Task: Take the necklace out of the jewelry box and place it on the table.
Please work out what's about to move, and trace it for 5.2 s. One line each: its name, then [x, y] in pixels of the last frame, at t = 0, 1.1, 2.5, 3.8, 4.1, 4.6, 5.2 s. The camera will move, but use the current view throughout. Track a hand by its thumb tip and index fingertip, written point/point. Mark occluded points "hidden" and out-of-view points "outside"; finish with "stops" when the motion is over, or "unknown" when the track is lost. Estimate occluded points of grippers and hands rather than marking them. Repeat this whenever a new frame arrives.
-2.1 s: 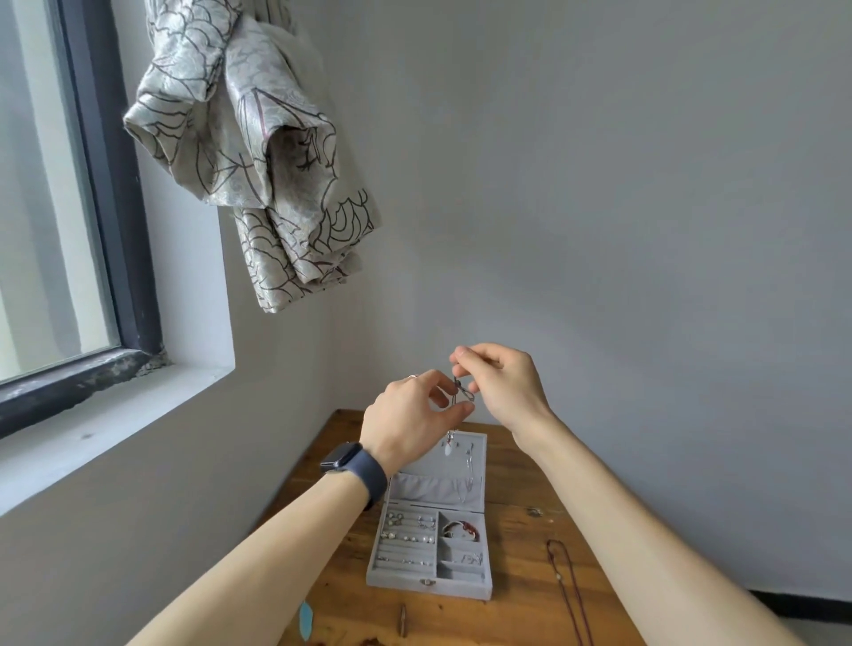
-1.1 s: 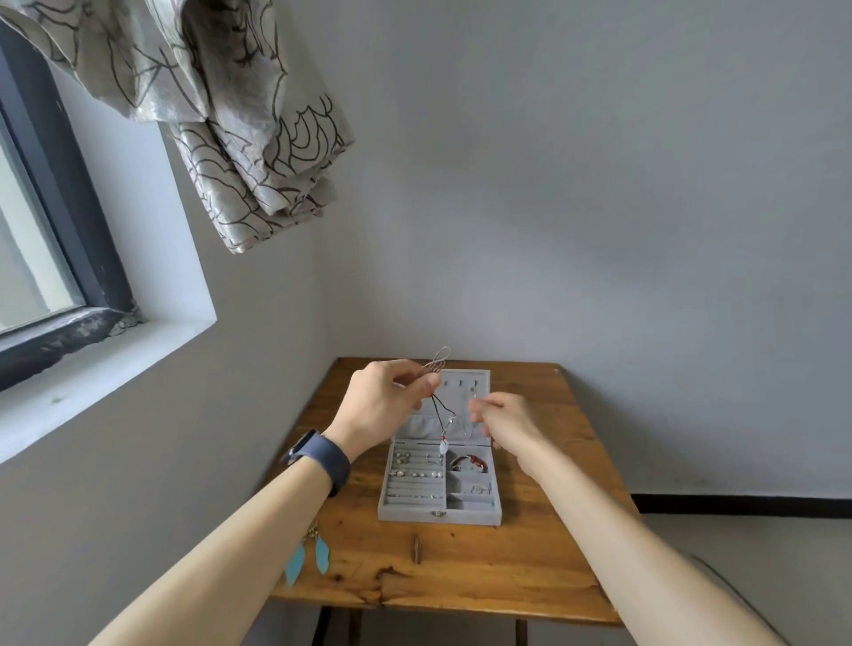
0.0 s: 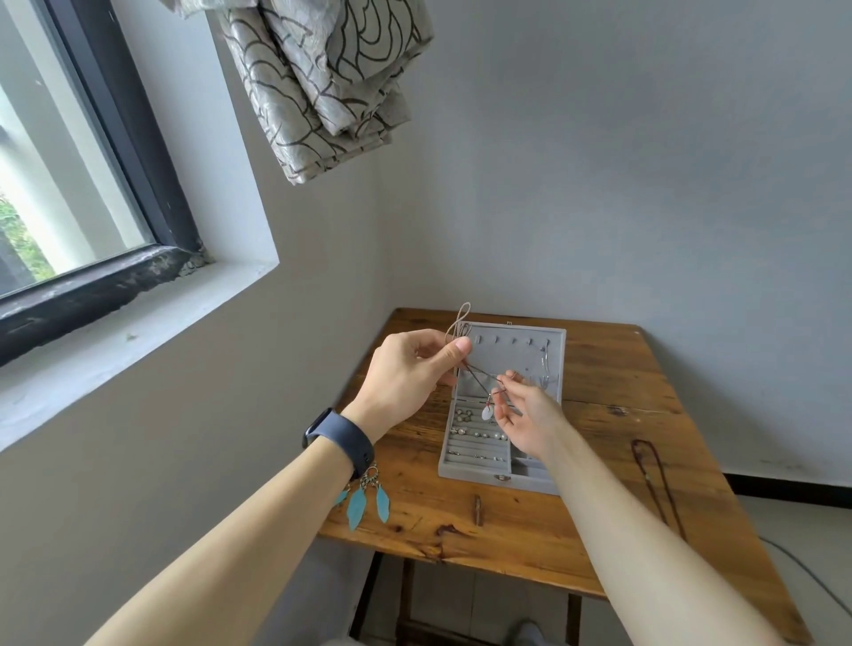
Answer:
brown cord necklace with white disc pendant: [477, 374] [476, 385] [496, 512] [708, 504] [704, 496] [699, 501] [686, 473]
left hand: [467, 337]/[466, 356] [470, 330]/[469, 350] [467, 415]/[478, 408] [656, 390]/[648, 393] [666, 399]/[660, 400] [661, 408]/[652, 410] [633, 445]/[631, 434]
right hand: [497, 380]/[497, 374] [518, 404]/[525, 396] [529, 609]/[531, 628] [766, 644]/[766, 631] [746, 603]/[739, 602] [738, 603]/[739, 596] [734, 586]/[730, 564]

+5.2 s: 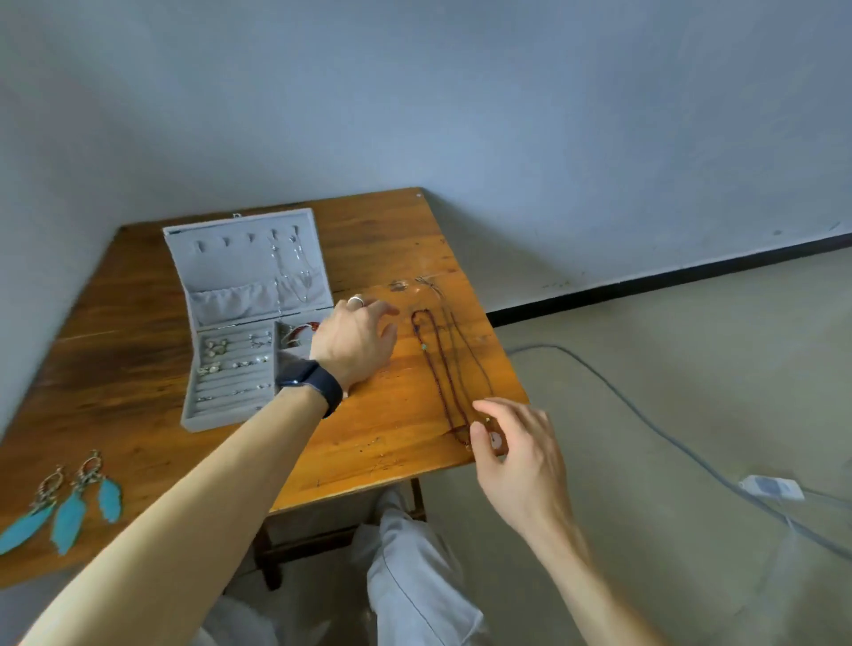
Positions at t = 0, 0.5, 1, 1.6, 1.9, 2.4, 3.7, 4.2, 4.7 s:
silver chain necklace with antler pendant: [280, 270] [280, 270] [280, 270] [285, 277] [279, 275] [286, 270] [228, 447] [264, 522] [280, 553]
left hand: [392, 322]/[394, 309] [276, 379]/[267, 340] [231, 375]/[222, 343] [228, 379]/[216, 348] [230, 380]/[218, 348] [230, 380]/[221, 348] [202, 421]/[214, 419] [217, 513]/[228, 517] [209, 491]/[219, 497]
right hand: [480, 427]/[479, 407] [338, 398]/[334, 377] [272, 281]/[285, 271] [269, 242]/[287, 245] [267, 230]/[273, 234] [268, 229]/[259, 240] [214, 404]/[206, 423] [259, 541]/[269, 556] [303, 607]/[304, 624]

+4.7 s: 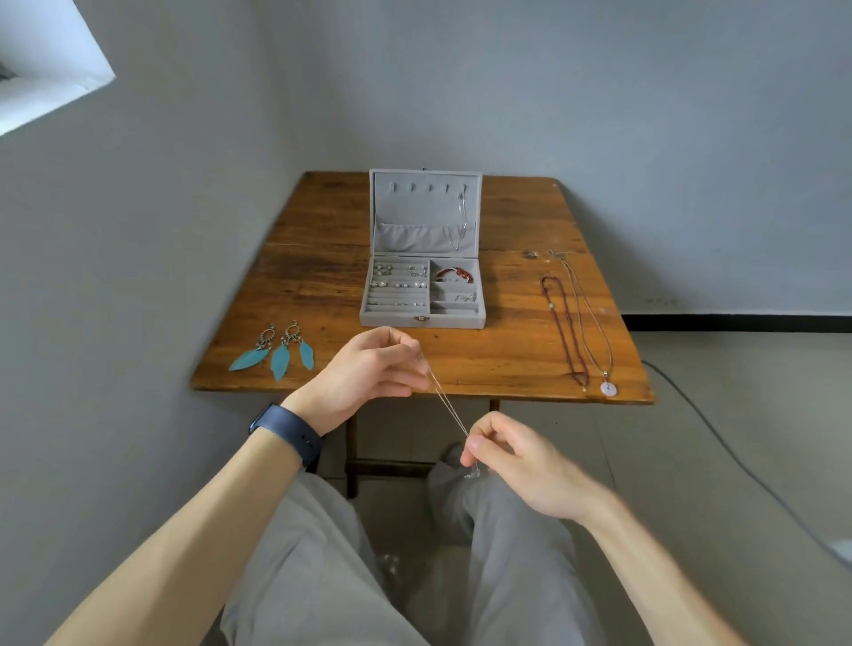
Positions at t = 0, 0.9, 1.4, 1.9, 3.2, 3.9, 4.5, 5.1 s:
silver chain necklace with antler pendant: [449, 406] [425, 434] [415, 400] [433, 398] [437, 392] [476, 379] [544, 357] [592, 351]
left hand: [418, 344]/[418, 353] [420, 371]/[445, 356] [396, 364]/[428, 341] [395, 374]/[419, 354] [405, 373]/[419, 359] [438, 362]/[450, 344] [519, 300]/[530, 289] [567, 312]/[580, 313]
right hand: [470, 439]/[467, 452] [434, 458]/[417, 450] [476, 405]/[466, 407] [480, 401]/[469, 393] [492, 392]/[486, 390] [529, 389]/[516, 385] [569, 396]/[561, 390] [621, 412]/[621, 403]

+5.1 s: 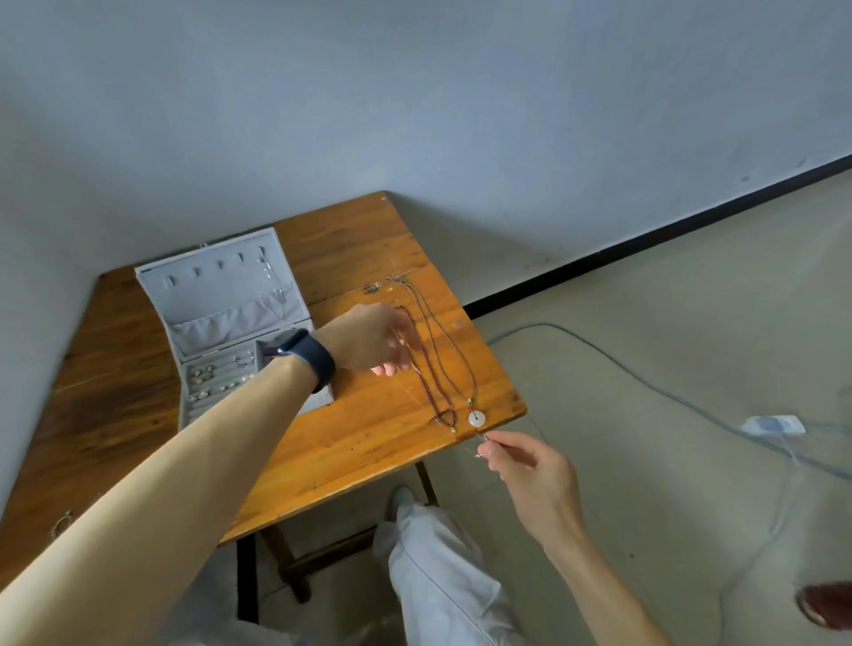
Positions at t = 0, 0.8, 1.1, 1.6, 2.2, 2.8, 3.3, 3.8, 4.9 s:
silver chain necklace with antler pendant: [434, 396] [402, 388] [403, 391] [409, 394] [408, 401] stops
silver chain necklace with small round pendant: [273, 278] [273, 278] [273, 278] [273, 278] [273, 278] [273, 278] [275, 277] [217, 207] [210, 527]
left hand: [403, 355]/[418, 350] [393, 345]/[394, 337] [382, 335]/[390, 336] [375, 336]/[383, 335] [275, 371]/[274, 341] [203, 284]/[183, 228] [204, 295]/[187, 245] [184, 272]/[174, 222] [121, 458]/[136, 473]
right hand: [489, 445]/[485, 436] [431, 438]/[429, 438] [425, 457]/[425, 435] [429, 472]/[426, 443] [313, 356]/[304, 338] [265, 270]/[264, 253] [278, 263]/[266, 257] [203, 163]/[202, 158] [229, 544]/[220, 545]

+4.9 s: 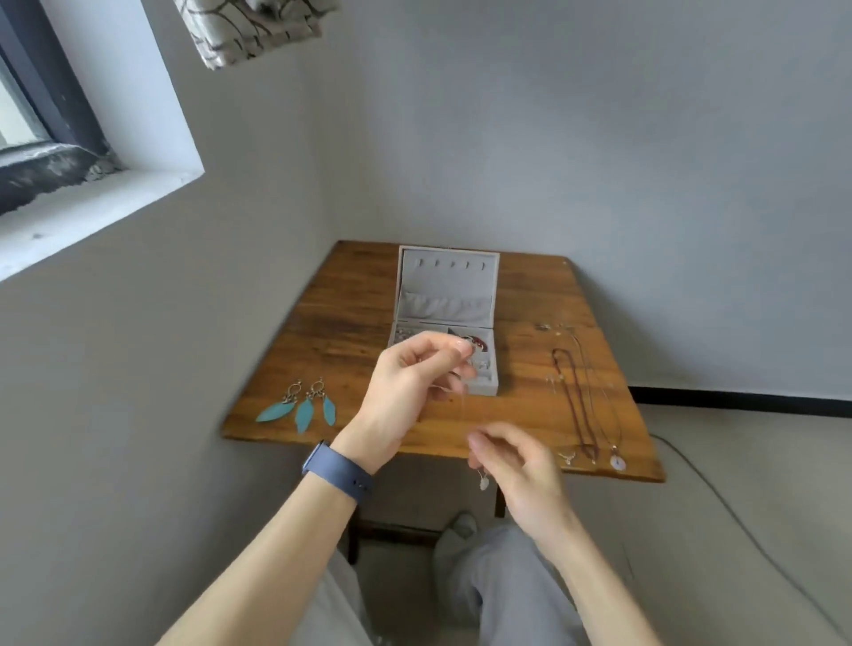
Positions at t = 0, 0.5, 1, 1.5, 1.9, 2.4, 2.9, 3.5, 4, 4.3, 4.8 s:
silver chain necklace with small round pendant: [469, 420] [489, 456] [527, 449] [610, 436] [639, 428] [632, 428] [639, 421] [620, 422] [626, 430] [632, 414] [619, 406]
left hand: [468, 348]/[472, 360] [457, 350]/[462, 360] [500, 351]/[500, 360] [587, 354]/[587, 353] [623, 349]/[610, 360] [605, 368]/[610, 362] [630, 349]/[630, 350] [605, 353]/[602, 354] [611, 348]/[604, 348] [603, 356]/[602, 350] [516, 407]/[514, 382]
right hand: [470, 438]/[464, 436] [506, 517]/[493, 522] [562, 540]/[559, 517] [661, 522]/[660, 505] [704, 507]/[709, 494] [696, 499]/[702, 492] [663, 478]/[672, 470] [650, 465]/[658, 464] [652, 466]/[661, 462] [662, 479]/[668, 462] [574, 431]/[568, 411]

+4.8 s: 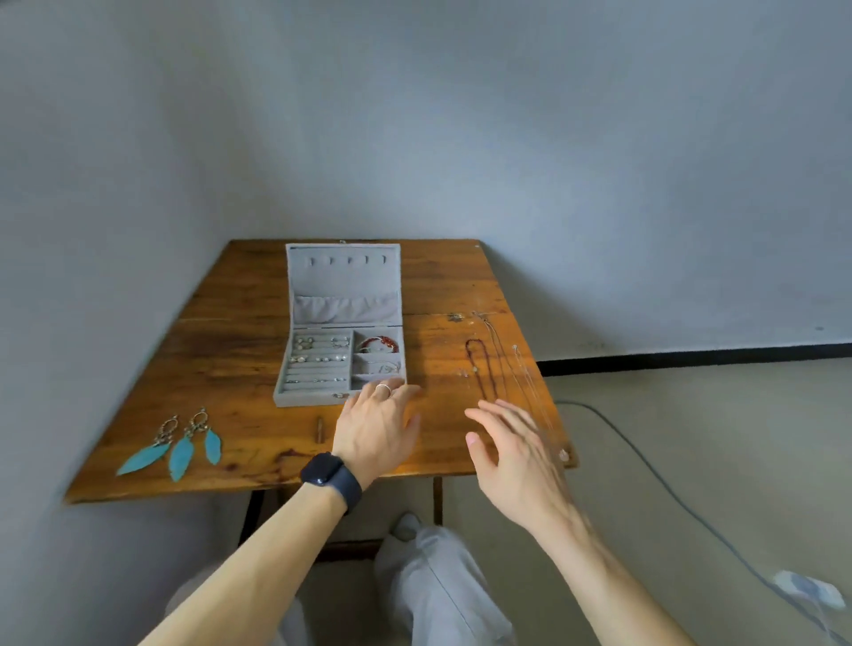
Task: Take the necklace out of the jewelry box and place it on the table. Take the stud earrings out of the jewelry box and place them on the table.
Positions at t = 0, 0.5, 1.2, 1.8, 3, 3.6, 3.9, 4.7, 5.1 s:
small drop stud earring: [307, 342] [307, 342] [301, 344] [320, 339] [352, 381] [274, 448] [277, 436] [279, 429] [279, 429]
small drop stud earring: [298, 342] [298, 342] [298, 342] [298, 342] [279, 361] [266, 447] [268, 438] [268, 428] [262, 433]
left hand: [417, 411]/[416, 382] [310, 388]/[294, 361] [300, 396]/[282, 374] [297, 402]/[278, 370] [275, 351]/[276, 351] [271, 430]/[273, 430] [271, 419]/[273, 422] [270, 406]/[271, 407] [261, 386]/[257, 360]
right hand: [474, 431]/[469, 408] [360, 391]/[357, 372] [307, 341]/[308, 337] [322, 331]/[321, 332] [358, 386]/[358, 384] [282, 437]/[279, 439] [284, 425]/[282, 424] [301, 427]/[296, 413] [308, 416]/[302, 404]

